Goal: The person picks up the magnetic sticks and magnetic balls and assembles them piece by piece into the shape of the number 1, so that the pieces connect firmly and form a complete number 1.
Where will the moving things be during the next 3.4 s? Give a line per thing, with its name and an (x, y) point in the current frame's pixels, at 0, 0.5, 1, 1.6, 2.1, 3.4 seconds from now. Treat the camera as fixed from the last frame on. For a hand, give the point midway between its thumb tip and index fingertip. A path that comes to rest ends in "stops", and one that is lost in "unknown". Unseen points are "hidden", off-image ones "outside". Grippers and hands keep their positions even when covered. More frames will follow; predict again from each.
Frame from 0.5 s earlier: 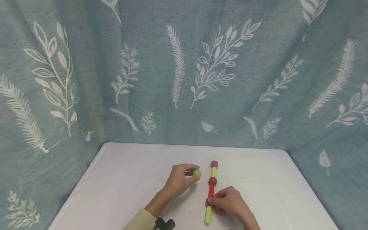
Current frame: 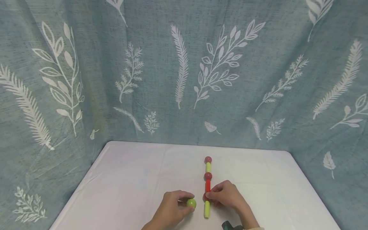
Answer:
green magnetic ball: (191, 204) (196, 225) (198, 222) stops
left hand: (188, 200) (191, 221) (193, 219) (194, 217) stops
right hand: (200, 193) (194, 193) (192, 193) (192, 193) stops

